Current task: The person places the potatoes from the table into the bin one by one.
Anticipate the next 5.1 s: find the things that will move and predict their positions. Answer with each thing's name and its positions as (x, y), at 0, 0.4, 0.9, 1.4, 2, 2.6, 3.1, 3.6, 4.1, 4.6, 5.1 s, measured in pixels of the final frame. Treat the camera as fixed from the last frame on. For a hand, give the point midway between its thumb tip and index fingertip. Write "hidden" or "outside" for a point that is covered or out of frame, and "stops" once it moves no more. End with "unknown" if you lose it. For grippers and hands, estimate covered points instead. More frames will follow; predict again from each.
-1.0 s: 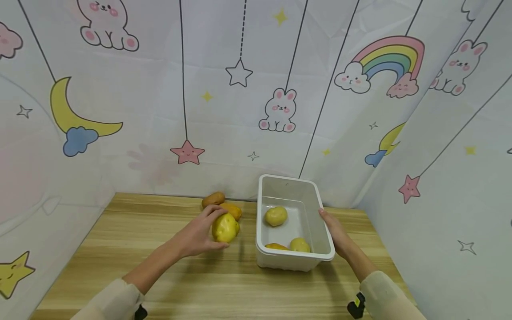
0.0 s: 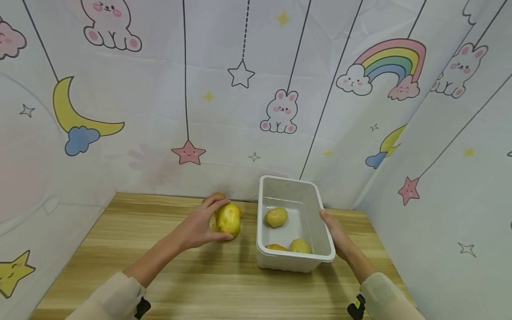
large yellow potato: (228, 219) (231, 215) (235, 211) (239, 209) (243, 207) (246, 207) (250, 209) (254, 212) (260, 214) (264, 215) (268, 221)
left hand: (229, 218) (231, 214) (235, 211) (237, 209) (241, 208) (245, 208) (249, 209) (254, 212) (258, 214) (263, 215) (267, 222)

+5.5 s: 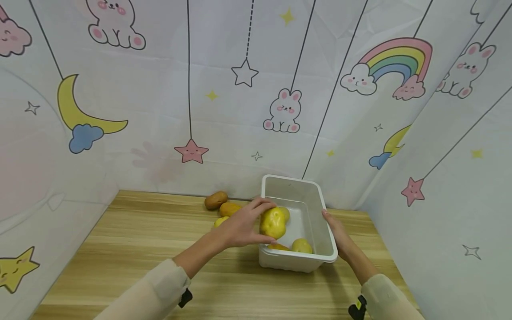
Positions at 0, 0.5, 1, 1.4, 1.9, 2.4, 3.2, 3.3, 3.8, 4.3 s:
large yellow potato: (273, 223) (274, 224) (275, 225) (275, 225) (284, 234) stops
left hand: (272, 223) (273, 224) (274, 223) (275, 224) (273, 221) (271, 221) (262, 217) (260, 216) (254, 216) (249, 214)

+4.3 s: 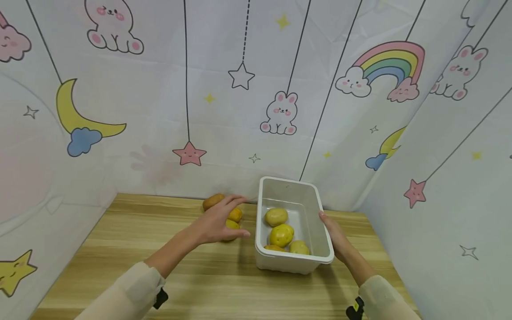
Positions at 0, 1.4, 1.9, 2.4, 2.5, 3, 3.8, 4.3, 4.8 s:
left hand: (246, 215) (228, 221) (226, 224) (226, 227) (226, 228) (224, 230) stops

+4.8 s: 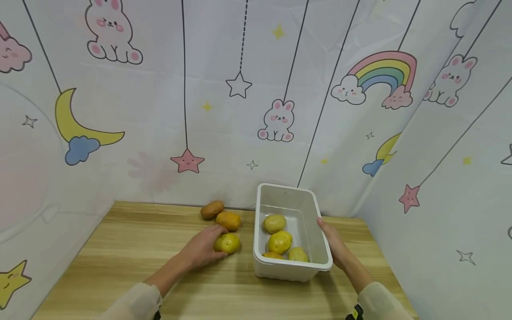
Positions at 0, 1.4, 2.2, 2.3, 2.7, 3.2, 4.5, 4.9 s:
yellow potato with dark spots: (227, 243) (227, 232) (228, 225) (228, 224) (227, 223) (228, 220) (236, 212) (238, 212)
left hand: (223, 241) (224, 231) (226, 225) (226, 225) (224, 222) (225, 219) (232, 213) (234, 213)

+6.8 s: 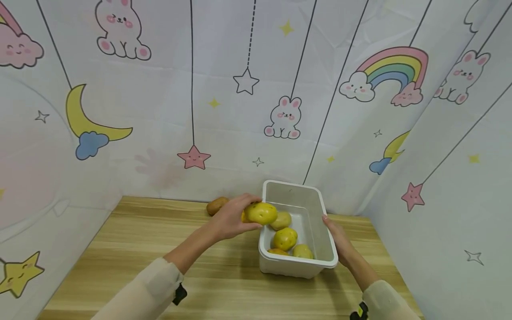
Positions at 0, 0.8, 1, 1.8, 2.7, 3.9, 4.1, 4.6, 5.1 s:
yellow potato with dark spots: (262, 213) (271, 217) (271, 218) (272, 219) (271, 238) stops
left hand: (258, 213) (268, 216) (270, 216) (272, 217) (277, 219) (268, 214) (265, 212) (253, 213) (246, 215)

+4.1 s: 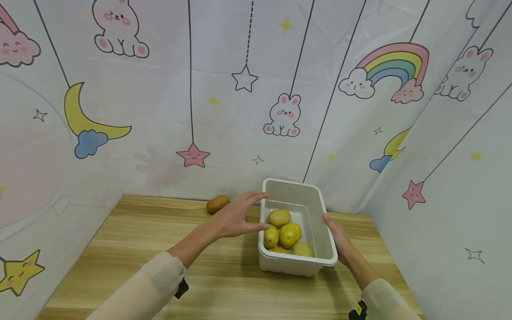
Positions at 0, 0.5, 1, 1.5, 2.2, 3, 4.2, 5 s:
orange potato: (231, 212) (231, 212) (231, 212) (231, 212) (231, 212) (231, 212) (238, 214) (241, 218)
left hand: (264, 210) (253, 211) (245, 214) (240, 213) (237, 215) (231, 216) (234, 224) (236, 225)

